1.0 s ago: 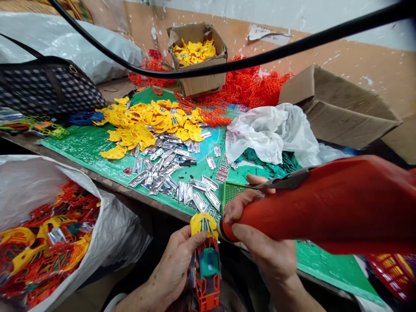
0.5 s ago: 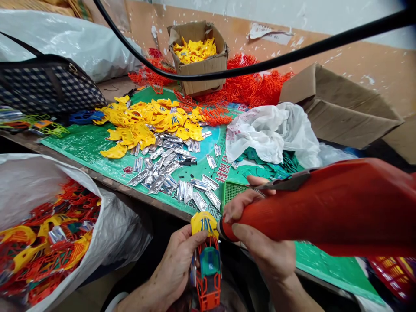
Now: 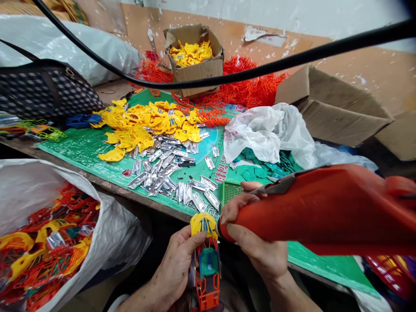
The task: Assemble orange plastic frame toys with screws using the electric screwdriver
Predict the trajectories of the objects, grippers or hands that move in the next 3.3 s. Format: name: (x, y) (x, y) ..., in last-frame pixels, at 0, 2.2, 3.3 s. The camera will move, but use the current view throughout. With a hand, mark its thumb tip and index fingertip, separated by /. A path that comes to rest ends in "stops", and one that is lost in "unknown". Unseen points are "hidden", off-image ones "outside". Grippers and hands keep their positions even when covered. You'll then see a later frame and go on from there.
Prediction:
red electric screwdriver: (325, 211) hidden (338, 172)
orange toy car body with yellow hood: (206, 260) (213, 246) (209, 252)

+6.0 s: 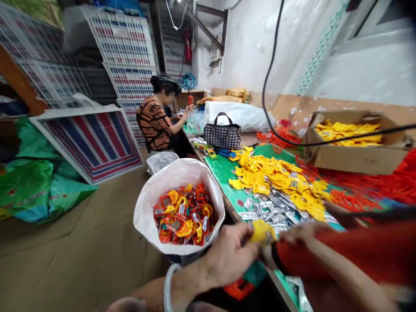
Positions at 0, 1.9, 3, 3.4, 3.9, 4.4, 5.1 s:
orange plastic frame: hidden hidden (370, 201) (339, 252) (333, 283) (321, 275) (304, 256)
tangled bunch of orange frames: (383, 206) (383, 206) (346, 245) (344, 236) stops
right hand: (288, 217)/(312, 198) outside unknown

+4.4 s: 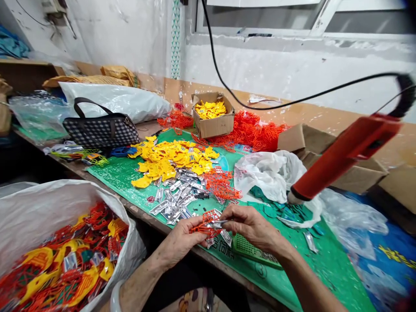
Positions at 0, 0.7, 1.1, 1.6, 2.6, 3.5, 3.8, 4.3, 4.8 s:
orange plastic frame: (208, 226) (201, 218) (208, 221) (201, 227) (211, 248) (213, 241) (216, 241) (218, 242) (220, 243)
teal plastic piece: hidden hidden hidden hidden (213, 244) (221, 239) (226, 242) stops
left hand: (211, 236)/(220, 221) (200, 219)/(194, 208) (205, 219)/(201, 214) (205, 223)/(205, 218) (220, 237)/(220, 233) (218, 230)/(223, 230) (220, 231)/(225, 231) (226, 239)/(229, 233) (226, 242)/(227, 236)
right hand: (223, 223)/(221, 225) (235, 210)/(232, 209) (251, 212)/(254, 210) (221, 224)/(215, 226) (220, 250)/(206, 225) (219, 250)/(223, 239) (219, 252)/(224, 237) (217, 254)/(229, 248) (224, 254)/(227, 236)

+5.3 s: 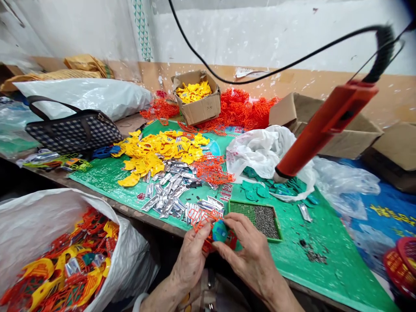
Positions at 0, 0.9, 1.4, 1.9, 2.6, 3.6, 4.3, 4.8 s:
red electric screwdriver: (323, 130) (323, 130) (323, 130) (323, 130) (298, 163) (311, 179) (332, 129) (332, 129)
teal plastic piece: (220, 231) (212, 231) (210, 233) (218, 232) (217, 229) (219, 225) (216, 224) (215, 225)
left hand: (211, 223)/(218, 222) (213, 230)/(217, 223) (218, 234)/(218, 225) (223, 237)/(224, 226) (222, 232)/(225, 224) (226, 226)/(227, 217) (222, 224)/(219, 215) (220, 223)/(218, 216)
right hand: (217, 240)/(220, 224) (213, 238)/(214, 225) (279, 215)/(293, 195) (331, 140)/(346, 122) (256, 179)/(261, 172) (263, 190)/(270, 191) (262, 187)/(263, 184) (260, 199)/(258, 199)

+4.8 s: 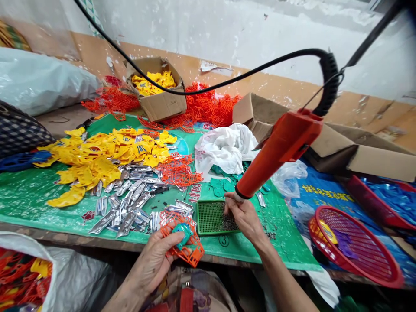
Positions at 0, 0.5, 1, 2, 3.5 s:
red electric screwdriver: (276, 154) (266, 135) (261, 151) (247, 173) (274, 200)
orange plastic frame: (183, 239) (188, 242) (188, 246) (189, 246) (188, 249)
teal plastic piece: (182, 234) (188, 237) (189, 240) stops
left hand: (186, 232)/(186, 223) (193, 236)/(194, 227) (196, 240)/(197, 235) (196, 240)/(197, 232) (199, 243)/(199, 236)
right hand: (225, 199)/(223, 198) (252, 165)/(261, 137) (231, 174)/(235, 161) (221, 182)/(226, 181) (222, 225)/(236, 189)

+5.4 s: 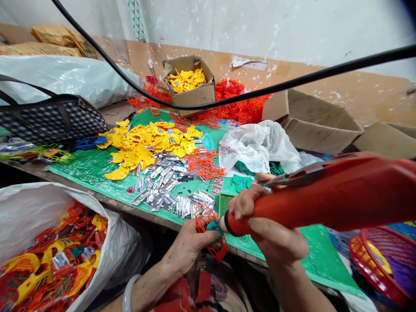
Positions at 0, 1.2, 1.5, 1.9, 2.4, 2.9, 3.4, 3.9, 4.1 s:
red electric screwdriver: (318, 199) (288, 176) (296, 163) (280, 165) (320, 167) (320, 173) (289, 172) stops
orange plastic frame: (212, 236) (211, 234) (210, 235) (210, 233) (214, 237) (221, 245) (214, 241) stops
teal plastic piece: (214, 229) (212, 230) (212, 231) (211, 230) (215, 235) (222, 242) (215, 238) stops
left hand: (223, 234)/(223, 230) (221, 232)/(221, 231) (220, 233)/(220, 228) (219, 231)/(219, 226) (223, 237)/(225, 231) (230, 245)/(233, 238) (223, 239)/(225, 233) stops
right hand: (248, 220)/(263, 179) (252, 182)/(256, 183) (257, 169)/(262, 171) (251, 169)/(255, 170) (279, 172)/(285, 172) (272, 179)/(276, 181) (255, 179)/(259, 178) stops

